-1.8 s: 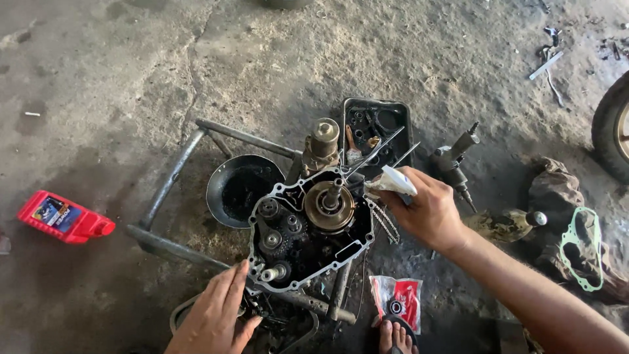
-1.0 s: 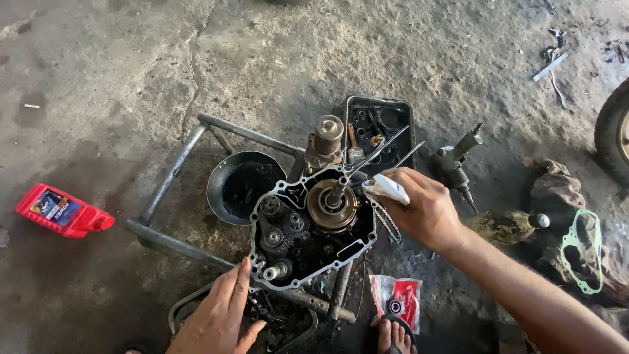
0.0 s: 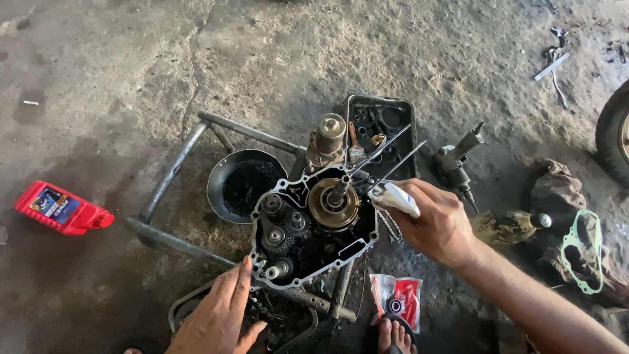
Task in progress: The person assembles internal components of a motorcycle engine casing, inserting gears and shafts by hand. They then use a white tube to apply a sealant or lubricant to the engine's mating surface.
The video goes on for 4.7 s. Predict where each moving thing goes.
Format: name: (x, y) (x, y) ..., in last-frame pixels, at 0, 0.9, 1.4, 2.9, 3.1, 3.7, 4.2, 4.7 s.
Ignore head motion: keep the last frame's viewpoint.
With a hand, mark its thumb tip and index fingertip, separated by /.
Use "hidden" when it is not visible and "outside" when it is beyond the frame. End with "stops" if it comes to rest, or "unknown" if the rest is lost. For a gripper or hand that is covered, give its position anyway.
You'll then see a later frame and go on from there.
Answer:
white sealant tube: (395, 198) (398, 198) (402, 209) (411, 225) (410, 230) (395, 236) (401, 242) (398, 247)
right hand: (385, 208)/(389, 190) (388, 208)/(392, 193) (391, 217)/(396, 203) (398, 230)/(402, 215) (396, 237)/(397, 221) (384, 248)/(385, 223) (390, 252)/(391, 230) (386, 258)/(388, 234)

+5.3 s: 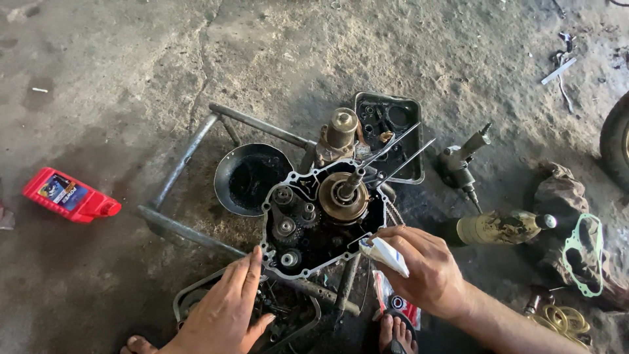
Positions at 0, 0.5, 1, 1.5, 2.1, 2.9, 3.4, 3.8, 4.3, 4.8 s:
white sealant tube: (385, 255) (365, 266) (346, 273) (330, 280) (316, 290) (303, 300) (302, 306) (293, 317) (287, 316) (281, 314)
right hand: (375, 265)/(375, 240) (356, 274)/(356, 252) (342, 281)/(336, 259) (328, 290)/(319, 267) (315, 300)/(304, 275) (307, 307)/(287, 282) (297, 313)/(286, 285) (283, 319)/(278, 292) (276, 314)/(271, 288) (269, 309)/(264, 284)

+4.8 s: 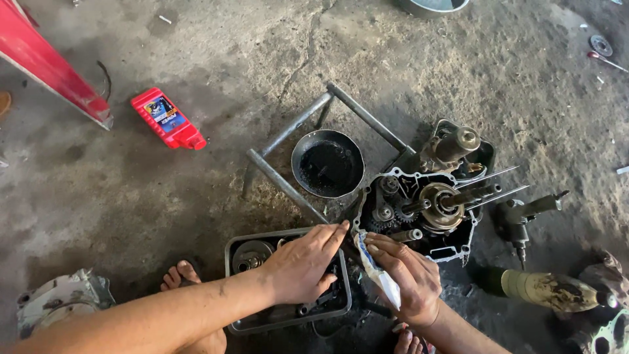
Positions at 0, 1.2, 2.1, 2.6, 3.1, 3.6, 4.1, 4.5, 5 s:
white sealant tube: (380, 275) (406, 224) (400, 231) (397, 227) (398, 224) (395, 217) (393, 202) (392, 191) (390, 181)
left hand: (334, 280)/(341, 220) (327, 284)/(343, 243) stops
right hand: (366, 268)/(373, 244) (391, 232)/(387, 222) (386, 244)/(382, 229) (383, 240)/(377, 221) (384, 233)/(379, 213) (386, 219)/(379, 207) (392, 205)/(383, 196) (394, 198)/(386, 183) (387, 188)/(386, 172)

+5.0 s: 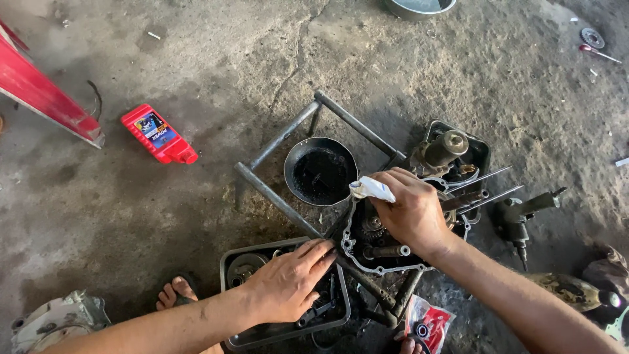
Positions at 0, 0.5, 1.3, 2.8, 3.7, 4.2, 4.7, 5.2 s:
white sealant tube: (372, 190) (376, 186) (381, 169) (392, 152) (390, 148) (423, 159) (421, 161) (426, 165)
right hand: (370, 197)/(369, 181) (371, 195)/(374, 178) (376, 178)/(377, 163) (390, 164)/(399, 159) (409, 155)/(412, 145) (418, 170)/(412, 154) (413, 172)/(410, 156) (423, 177)/(418, 155)

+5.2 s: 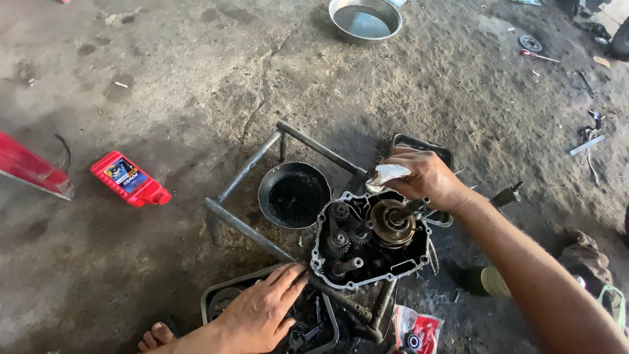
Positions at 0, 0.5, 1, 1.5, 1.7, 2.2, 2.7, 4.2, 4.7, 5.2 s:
white sealant tube: (387, 175) (384, 176) (386, 176) (398, 172) (403, 172) (408, 175) (407, 170) outside stops
light green gasket: (612, 309) (612, 309) (612, 309) (612, 309) (612, 309) (612, 309) (612, 309) (612, 309) (601, 303) outside
right hand: (386, 187)/(378, 167) (384, 187)/(376, 169) (389, 187)/(382, 170) (397, 185)/(395, 160) (402, 186)/(398, 159) (408, 187)/(407, 169) (408, 185)/(407, 168) (443, 325)/(444, 324) (538, 336)/(545, 322) outside

